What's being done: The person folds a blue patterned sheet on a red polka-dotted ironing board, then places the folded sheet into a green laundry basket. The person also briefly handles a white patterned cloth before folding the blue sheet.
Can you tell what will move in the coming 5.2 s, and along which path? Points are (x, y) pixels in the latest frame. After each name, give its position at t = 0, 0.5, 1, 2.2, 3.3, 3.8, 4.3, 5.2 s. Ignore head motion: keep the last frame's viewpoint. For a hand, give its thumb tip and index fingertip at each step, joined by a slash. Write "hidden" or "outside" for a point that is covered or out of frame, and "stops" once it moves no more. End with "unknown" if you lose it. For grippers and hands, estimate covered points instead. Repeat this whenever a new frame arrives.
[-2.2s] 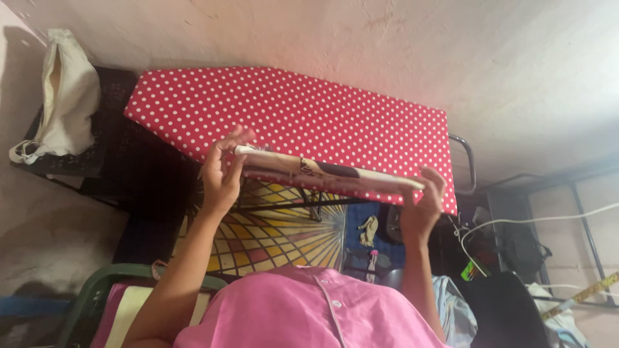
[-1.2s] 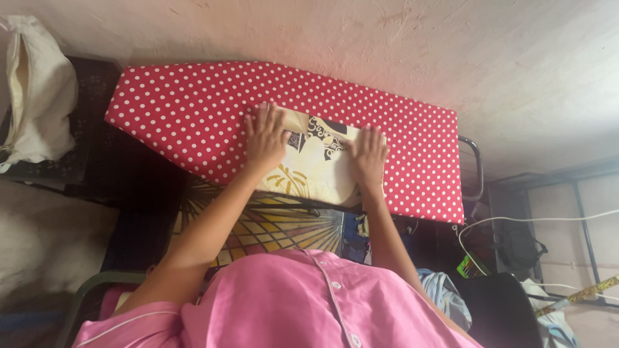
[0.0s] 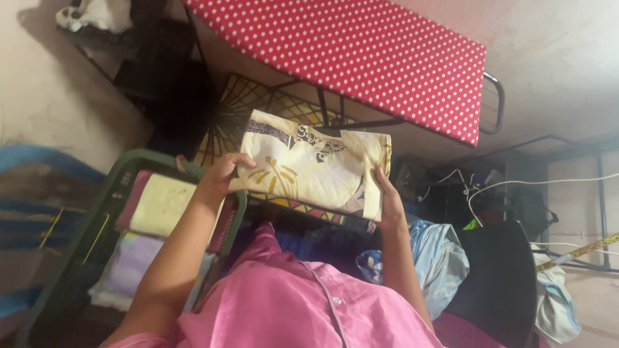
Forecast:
cream patterned cloth: (314, 164) (229, 231) (128, 306) (116, 299) (112, 310) (98, 271) stops
blue leaf-patterned sheet: (427, 265) (427, 265) (427, 265) (427, 265) (427, 265) (427, 265) (395, 278) (412, 289)
left hand: (252, 162)/(265, 157) (158, 215)/(179, 211) (60, 289)/(91, 277) (90, 295)/(85, 287) (147, 309)/(143, 285) (290, 305)/(298, 287) (340, 288)/(346, 274) (356, 285)/(375, 259)
right hand: (379, 170)/(363, 167) (313, 233)/(296, 226) (220, 298)/(209, 290) (146, 311)/(169, 292) (163, 322)/(169, 306) (307, 302)/(314, 299) (352, 294)/(376, 297) (408, 307)/(414, 293)

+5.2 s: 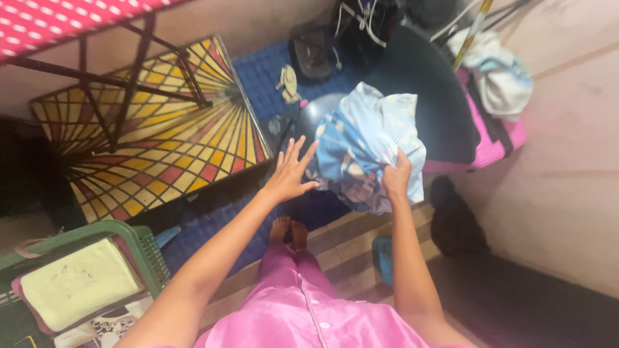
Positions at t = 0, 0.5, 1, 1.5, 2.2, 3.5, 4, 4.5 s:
blue leaf-patterned sheet: (369, 147) (297, 167) (182, 193) (99, 166) (148, 181) (145, 192) (148, 172) (107, 183)
left hand: (317, 186)/(317, 144) (240, 179)/(243, 151) (96, 213)/(63, 192) outside (1, 176)/outside (22, 199)/(23, 181) outside outside
right hand: (389, 163)/(386, 143) (307, 153)/(286, 128) (127, 153)/(90, 142) (5, 105)/outside (83, 144)/(27, 117) (101, 165)/(78, 153) (230, 117)/(223, 106) outside

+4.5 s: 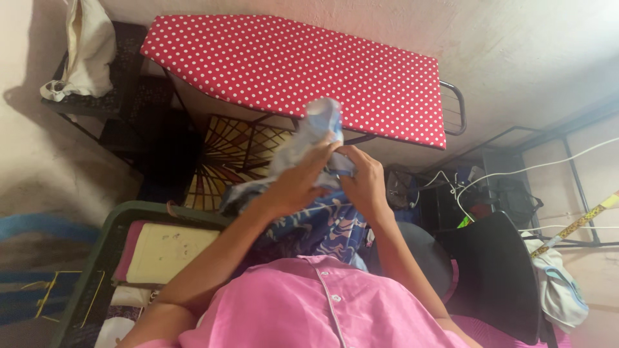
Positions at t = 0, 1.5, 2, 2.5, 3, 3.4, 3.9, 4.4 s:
blue leaf-patterned sheet: (308, 198) (285, 208) (287, 207) (287, 204) (300, 195) (299, 199) (312, 196) (305, 181)
left hand: (331, 191)/(333, 143) (265, 165)/(272, 159) (327, 201)/(328, 155) (224, 120)/(227, 117) (260, 141)/(263, 119) (312, 149)/(318, 146) (304, 218)/(310, 181) (299, 159)/(313, 158)
right hand: (347, 167)/(342, 149) (342, 200)/(337, 194) (333, 186)/(329, 172) (369, 244)/(372, 240) (388, 174)/(378, 175) (321, 187)/(333, 153) (337, 165)/(335, 156) (318, 216)/(330, 157)

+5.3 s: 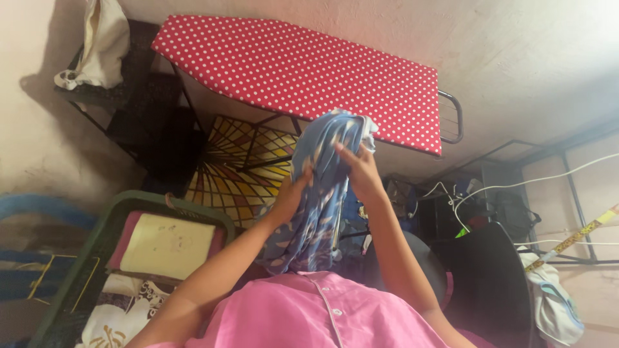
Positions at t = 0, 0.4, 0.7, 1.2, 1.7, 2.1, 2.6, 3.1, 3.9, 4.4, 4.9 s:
blue leaf-patterned sheet: (319, 191) (304, 212) (294, 221) (290, 223) (282, 227) (289, 226) (303, 226) (300, 244) (297, 244) (289, 242) (296, 238)
left hand: (308, 169)/(313, 175) (293, 155)/(294, 151) (291, 189)/(297, 181) (275, 198)/(278, 185) (284, 216)/(290, 200) (286, 194)/(293, 189) (270, 190)/(265, 163) (308, 219)/(296, 159) (277, 206)/(290, 180) (283, 198)/(278, 197) (297, 215)/(297, 199)
right hand: (341, 148)/(339, 141) (367, 186)/(356, 196) (355, 208)/(342, 202) (345, 206)/(341, 202) (325, 218)/(315, 217) (317, 213)/(316, 210) (377, 201)/(374, 194) (311, 222)/(314, 211) (311, 233)/(342, 201) (332, 216)/(335, 195) (330, 207)/(336, 199)

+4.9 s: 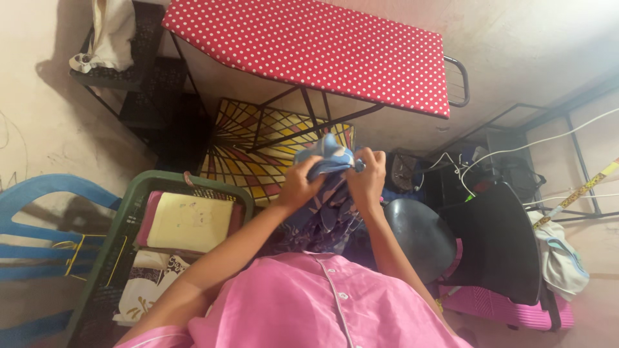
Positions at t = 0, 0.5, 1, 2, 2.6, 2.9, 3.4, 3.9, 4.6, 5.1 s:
blue leaf-patterned sheet: (324, 198) (325, 209) (320, 207) (326, 215) (329, 213) (334, 216) (333, 214) (329, 213) (328, 209) (333, 211)
left hand: (323, 176)/(322, 160) (328, 167)/(332, 151) (327, 155)/(327, 153) (347, 171)/(349, 163) (354, 172)/(342, 173) (347, 173)/(343, 176) (361, 199)/(356, 178) (354, 185)/(353, 175) (307, 204)/(297, 196) (351, 197)/(352, 184)
right hand: (353, 166)/(359, 157) (350, 172)/(350, 152) (348, 169)/(353, 156) (352, 170)/(355, 159) (365, 169)/(364, 160) (360, 175)/(364, 163) (377, 163)/(373, 158) (361, 154)/(360, 146) (429, 172)/(429, 161) (354, 194)/(358, 174)

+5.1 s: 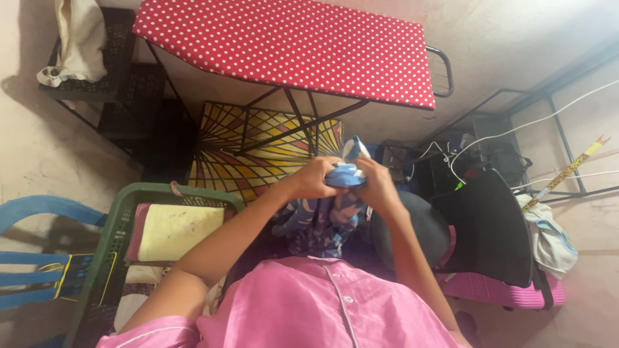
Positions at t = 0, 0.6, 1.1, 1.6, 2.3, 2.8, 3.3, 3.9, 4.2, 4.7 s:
blue leaf-patterned sheet: (327, 208) (332, 202) (317, 205) (318, 209) (319, 209) (318, 199) (320, 202) (312, 208) (315, 193) (314, 202)
left hand: (344, 193)/(344, 180) (323, 196)/(321, 186) (336, 169)/(332, 172) (333, 192)/(330, 186) (333, 182)/(330, 171) (329, 156)/(323, 166) (323, 191)/(312, 188) (327, 186)/(318, 180) (320, 147)/(325, 147) (338, 169)/(330, 159)
right hand: (347, 189)/(349, 169) (384, 177)/(388, 174) (336, 184)/(345, 153) (357, 172)/(351, 161) (348, 170)/(343, 170) (362, 156)/(360, 166) (368, 158)/(367, 156) (329, 193)/(331, 170) (352, 169)/(351, 159) (336, 173)/(339, 164)

